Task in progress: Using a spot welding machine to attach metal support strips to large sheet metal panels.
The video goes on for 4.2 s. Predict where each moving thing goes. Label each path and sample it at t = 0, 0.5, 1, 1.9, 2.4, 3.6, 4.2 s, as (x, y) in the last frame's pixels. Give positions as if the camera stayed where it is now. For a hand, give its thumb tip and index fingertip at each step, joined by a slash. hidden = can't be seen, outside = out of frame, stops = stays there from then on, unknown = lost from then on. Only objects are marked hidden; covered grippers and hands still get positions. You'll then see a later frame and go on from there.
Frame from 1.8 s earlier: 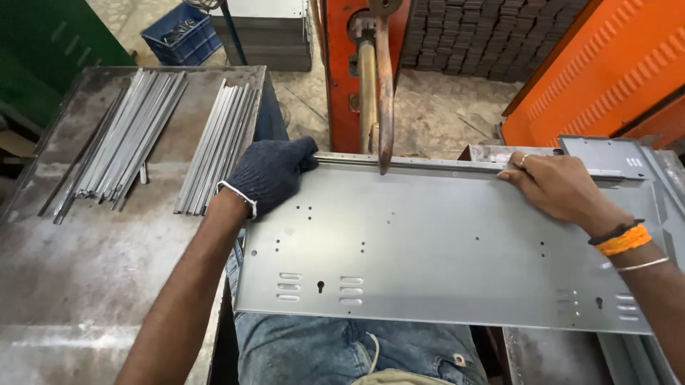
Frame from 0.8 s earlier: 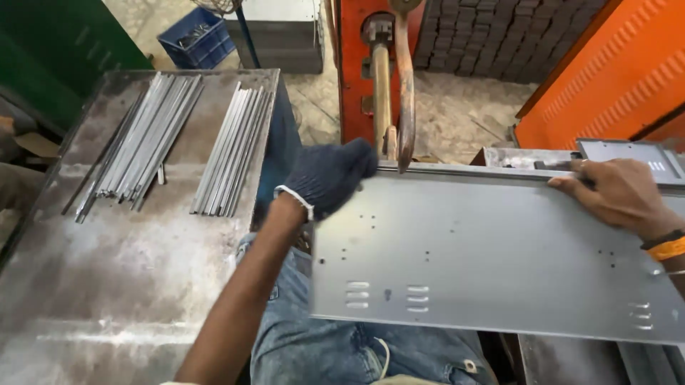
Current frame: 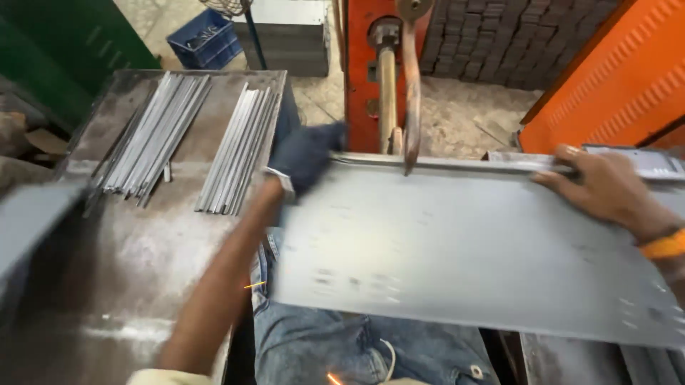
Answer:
louvered sheet metal panel: (492, 246) (346, 253) (328, 269) (264, 260) (295, 309) (200, 354) (106, 379)
long metal guide bar: (503, 167) (354, 170) (332, 184) (269, 188) (292, 223) (471, 211) (373, 216)
thin metal support strip: (503, 172) (355, 203) (322, 208) (270, 177) (301, 251) (82, 384) (30, 363)
left hand: (332, 142)/(341, 125) (285, 177)/(276, 153) (375, 193)/(358, 187) (301, 196)/(287, 194) (331, 224)/(313, 225) (155, 287)/(163, 275) (173, 247)/(166, 242)
right hand: (539, 180)/(558, 165) (433, 172)/(446, 172) (420, 185)/(438, 183) (427, 176)/(425, 174) (460, 202)/(453, 198) (534, 255)/(535, 252) (415, 235)/(415, 235)

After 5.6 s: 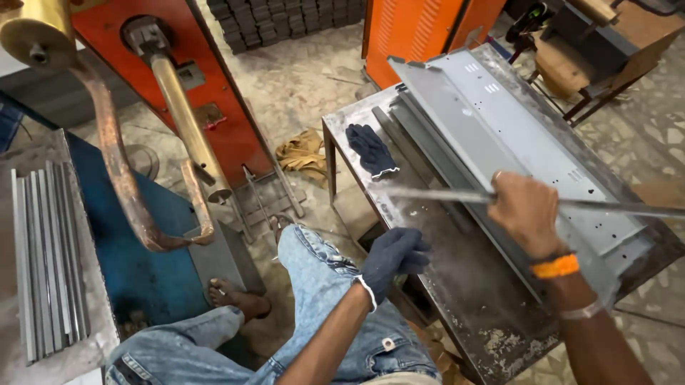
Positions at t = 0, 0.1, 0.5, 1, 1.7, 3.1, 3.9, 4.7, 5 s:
louvered sheet metal panel: (503, 176) (497, 190) (420, 221) (404, 258) (119, 380) (83, 303) (200, 206) hidden hidden
long metal guide bar: (535, 201) (518, 224) (437, 257) (477, 184) (325, 151) (153, 173) (238, 118) hidden hidden
thin metal support strip: hidden hidden hidden hidden hidden hidden hidden (21, 263) (41, 265)
left hand: (414, 235)/(421, 236) (416, 230)/(426, 231) (450, 223)/(453, 236) (368, 230)/(375, 230) (130, 310)/(163, 282) outside outside (74, 338)/(76, 334) (104, 332)/(89, 335)
right hand: (495, 200)/(500, 195) (498, 215)/(495, 211) (438, 252)/(445, 231) (482, 195)/(484, 178) (297, 218)/(291, 208) (183, 170)/(189, 138) (261, 122)/(269, 123) unknown

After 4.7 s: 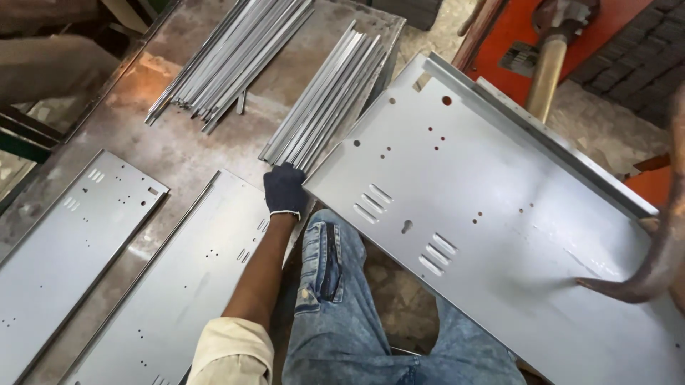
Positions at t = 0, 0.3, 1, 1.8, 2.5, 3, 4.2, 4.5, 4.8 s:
louvered sheet metal panel: hidden hidden (537, 252) (539, 268) (568, 286) (563, 288) (568, 311) (562, 371) (561, 360)
long metal guide bar: hidden hidden (618, 183) (622, 190) (607, 184) (639, 205) (615, 213) (607, 270) (604, 256)
thin metal support strip: (326, 107) (327, 116) (324, 116) (414, 143) (594, 197) (621, 207) (611, 220) (603, 276) (600, 263)
left hand: (299, 183)/(302, 182) (309, 196)/(300, 188) (295, 191)/(289, 189) unknown

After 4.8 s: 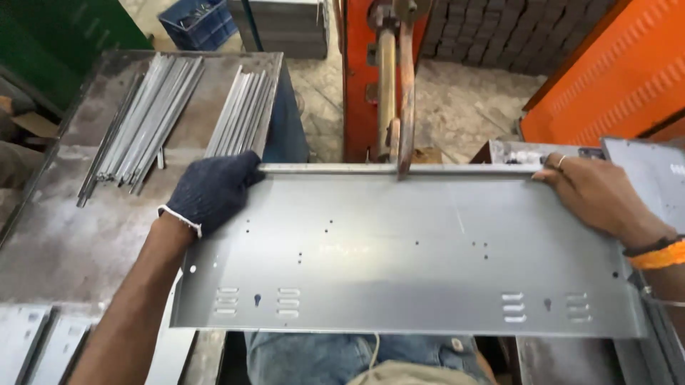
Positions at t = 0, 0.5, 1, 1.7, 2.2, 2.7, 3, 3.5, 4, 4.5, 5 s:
louvered sheet metal panel: (412, 251) (458, 265) (476, 270) (549, 279) (482, 260) (325, 257) (323, 269) (321, 262) (249, 274) (274, 305) (356, 334)
long metal guide bar: (407, 169) (463, 181) (488, 189) (549, 194) (484, 176) (339, 174) (336, 184) (325, 179) (261, 193) (276, 221) (366, 261)
thin metal support strip: (407, 174) (462, 188) (488, 194) (550, 200) (487, 181) (339, 181) (335, 192) (323, 186) (260, 199) (275, 228) (368, 270)
left hand: (254, 181)/(251, 177) (305, 184)/(302, 178) (324, 190)/(322, 185) (388, 160)/(390, 163) (309, 152)/(313, 154) (334, 179)/(326, 160) (369, 191)/(355, 186) (363, 194)/(351, 190) (294, 200)/(281, 198) (315, 222)/(302, 221) (402, 280)/(384, 262)
right hand: (545, 181)/(556, 180) (490, 188)/(502, 183) (514, 197)/(526, 194) (587, 204)/(611, 203) (535, 190)/(550, 177) (422, 180)/(444, 187) (421, 186)/(447, 192) (426, 182)/(437, 182) (441, 190)/(438, 188) (455, 203)/(439, 196) (430, 281)/(430, 253)

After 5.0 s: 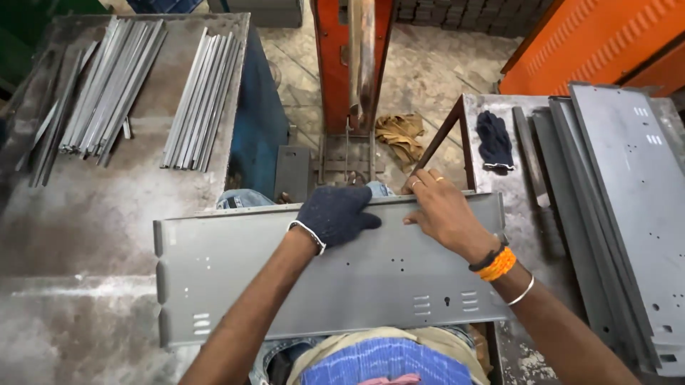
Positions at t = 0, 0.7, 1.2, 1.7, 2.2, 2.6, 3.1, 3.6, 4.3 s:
louvered sheet metal panel: (332, 269) (229, 277) (79, 328) (111, 290) hidden hidden hidden hidden hidden
louvered sheet metal panel: (637, 209) (637, 209) (637, 209) (637, 209) (637, 209) outside outside outside (474, 169)
long metal guide bar: (342, 203) (452, 185) (222, 197) (389, 202) (621, 227) (612, 235) (645, 234) outside (648, 128)
thin metal support strip: (342, 207) (167, 244) (8, 311) (70, 282) hidden hidden hidden hidden hidden
left hand: (378, 220)/(360, 205) (232, 204)/(239, 200) (35, 271)/(38, 266) (360, 183)/(369, 191) (519, 210)/(518, 214) (525, 217)/(523, 226) (528, 213)/(526, 222) (575, 115)/(570, 106) (399, 220)/(419, 199)
right hand: (405, 220)/(405, 192) (510, 215)/(524, 207) (269, 205)/(275, 198) (400, 221)/(411, 209) (619, 220)/(624, 219) (602, 230)/(603, 226) (637, 228)/(644, 220) outside outside/(646, 130)

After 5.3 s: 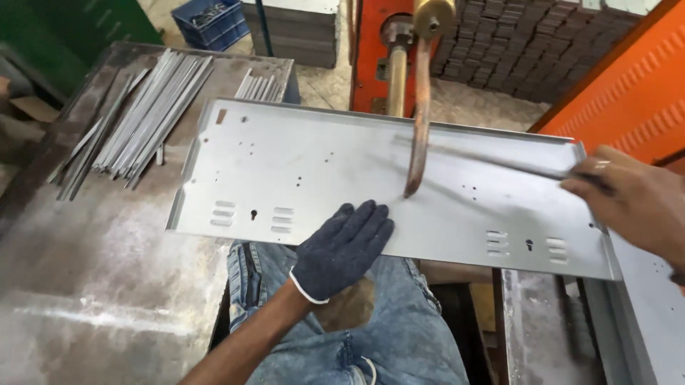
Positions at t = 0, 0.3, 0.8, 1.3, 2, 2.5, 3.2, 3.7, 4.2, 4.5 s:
louvered sheet metal panel: (396, 187) (381, 188) (381, 203) (391, 197) (370, 167) (384, 184) (412, 208) (415, 210) (403, 207) (401, 207)
long metal guide bar: (535, 169) (424, 158) (429, 138) (432, 131) (439, 123) (439, 127) (426, 134) (423, 132) (419, 132) (415, 131)
thin metal support strip: hidden hidden hidden hidden (248, 131) (245, 140) (236, 183) (396, 144) (416, 138) (412, 136)
left hand: (367, 242)/(385, 219) (373, 244)/(389, 221) (381, 266)/(394, 241) (292, 262)/(285, 261) (229, 194)/(230, 196) (231, 203)/(235, 206) (52, 239)/(75, 219) (273, 148)/(259, 149) (240, 121)/(243, 115) (252, 121)/(249, 113)
right hand: (567, 182)/(573, 177) (437, 166)/(440, 154) (420, 146)/(428, 132) (441, 143)/(441, 135) (444, 147)/(448, 137) (446, 147)/(458, 148) (418, 129)/(418, 121) (413, 138)/(412, 132) (432, 150)/(430, 134) (432, 144)/(430, 134)

